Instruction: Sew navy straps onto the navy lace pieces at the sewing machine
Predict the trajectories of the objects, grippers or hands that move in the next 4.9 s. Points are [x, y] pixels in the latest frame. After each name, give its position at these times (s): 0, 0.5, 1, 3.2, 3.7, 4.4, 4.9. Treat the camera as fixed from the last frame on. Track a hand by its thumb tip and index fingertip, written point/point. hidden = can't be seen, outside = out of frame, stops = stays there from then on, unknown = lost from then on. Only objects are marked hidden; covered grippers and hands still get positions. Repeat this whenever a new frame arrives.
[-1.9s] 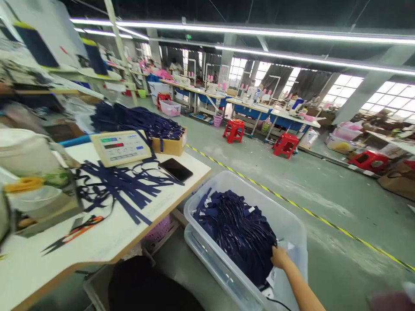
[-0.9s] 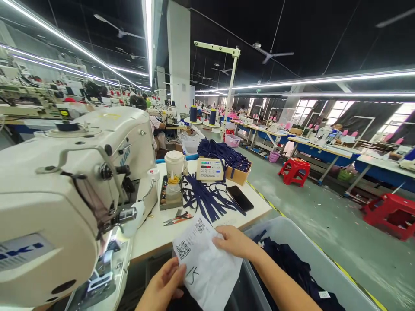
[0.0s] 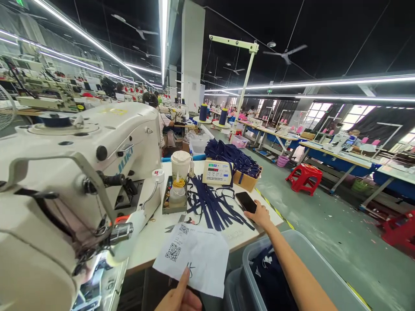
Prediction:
white paper slip with QR codes: [193, 257] [201, 227] [202, 243] [202, 240] [210, 240] stops
black smartphone: [247, 203] [265, 211] [235, 244] [186, 303] [191, 306] [192, 296] [187, 309]
left hand: [190, 267]/[198, 299] [215, 234]/[213, 220] [217, 241]/[215, 229] [174, 293]/[192, 292] [185, 289]/[195, 288] [183, 273]/[198, 274] [177, 284]/[193, 282]
right hand: [246, 212]/[255, 201] [271, 215]/[259, 209] [238, 265]/[236, 242] [216, 252]/[208, 245] [205, 279]/[197, 253] [231, 297]/[216, 276] outside/[205, 296]

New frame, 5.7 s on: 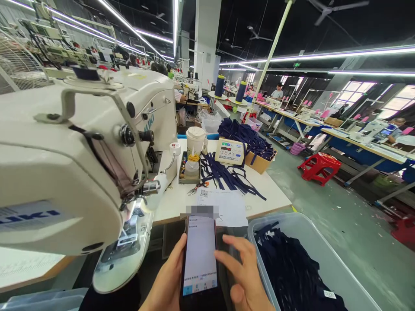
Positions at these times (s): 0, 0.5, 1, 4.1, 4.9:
black smartphone: [200, 255] [203, 257] [194, 244] [184, 273] [180, 279]
left hand: [193, 237]/[205, 235] [202, 244]/[206, 238] [185, 239]/[196, 233] unknown
right hand: [229, 295]/[214, 254] [216, 267]/[206, 228] [241, 254]/[229, 237] [201, 266]/[198, 237] [197, 302]/[192, 249]

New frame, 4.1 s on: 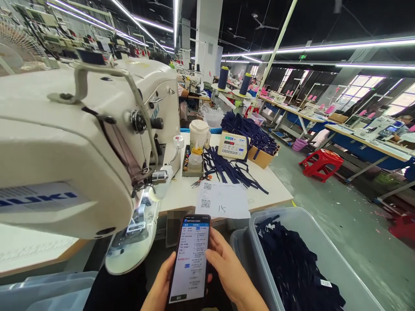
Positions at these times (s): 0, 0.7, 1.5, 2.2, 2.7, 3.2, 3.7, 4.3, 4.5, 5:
black smartphone: [190, 259] [186, 265] stops
right hand: [206, 253]/[202, 226] [203, 285]/[197, 237] [203, 283]/[196, 238] [200, 284]/[192, 240] [196, 266]/[194, 239] [199, 281]/[194, 239] [198, 287]/[194, 240] [195, 293]/[193, 240] [197, 294]/[193, 239] [201, 297]/[194, 240]

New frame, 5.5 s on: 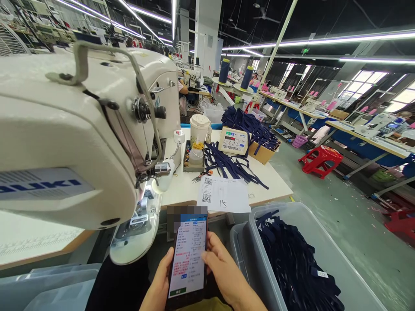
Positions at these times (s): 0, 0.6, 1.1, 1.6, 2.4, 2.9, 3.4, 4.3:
left hand: [180, 259]/[169, 249] [172, 249]/[167, 248] [173, 244]/[191, 240] [177, 243]/[200, 244] [178, 248]/[183, 241] [177, 238]/[188, 251] [178, 247]/[190, 252] [173, 257]/[180, 245]
right hand: [202, 253]/[196, 239] [200, 289]/[196, 234] [217, 253]/[216, 237] outside [204, 288]/[201, 269] [213, 268]/[206, 257] [217, 268]/[208, 257] [206, 268]/[201, 251]

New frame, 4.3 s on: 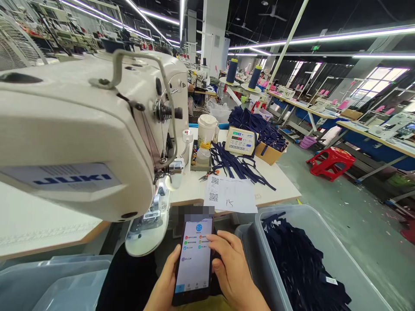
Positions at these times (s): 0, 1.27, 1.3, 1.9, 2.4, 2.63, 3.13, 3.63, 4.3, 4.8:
left hand: [182, 252]/[189, 241] [178, 241]/[201, 237] [179, 241]/[201, 237] [178, 240]/[204, 238] [180, 241]/[203, 239] [179, 240]/[204, 238] [184, 241]/[207, 242] [185, 242]/[202, 236] [193, 251]/[201, 240] unknown
right hand: [215, 265]/[210, 248] [216, 309]/[211, 298] outside/[209, 304] outside/[207, 308] outside/[207, 307] outside/[206, 306] [222, 308]/[213, 289] [215, 265]/[211, 243] [215, 256]/[211, 239] [234, 234]/[230, 223]

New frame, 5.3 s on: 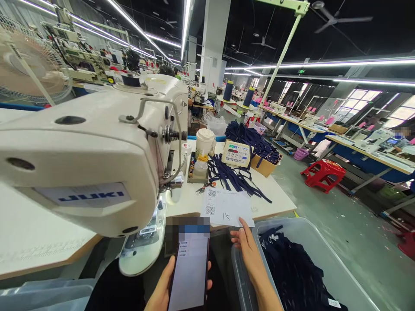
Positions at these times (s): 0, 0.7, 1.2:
black smartphone: [191, 268] [189, 272] [185, 276]
left hand: [190, 264]/[199, 254] [184, 262]/[200, 256] [173, 262]/[199, 260]
right hand: [243, 229]/[240, 219] [234, 246]/[224, 244] [243, 226]/[238, 219]

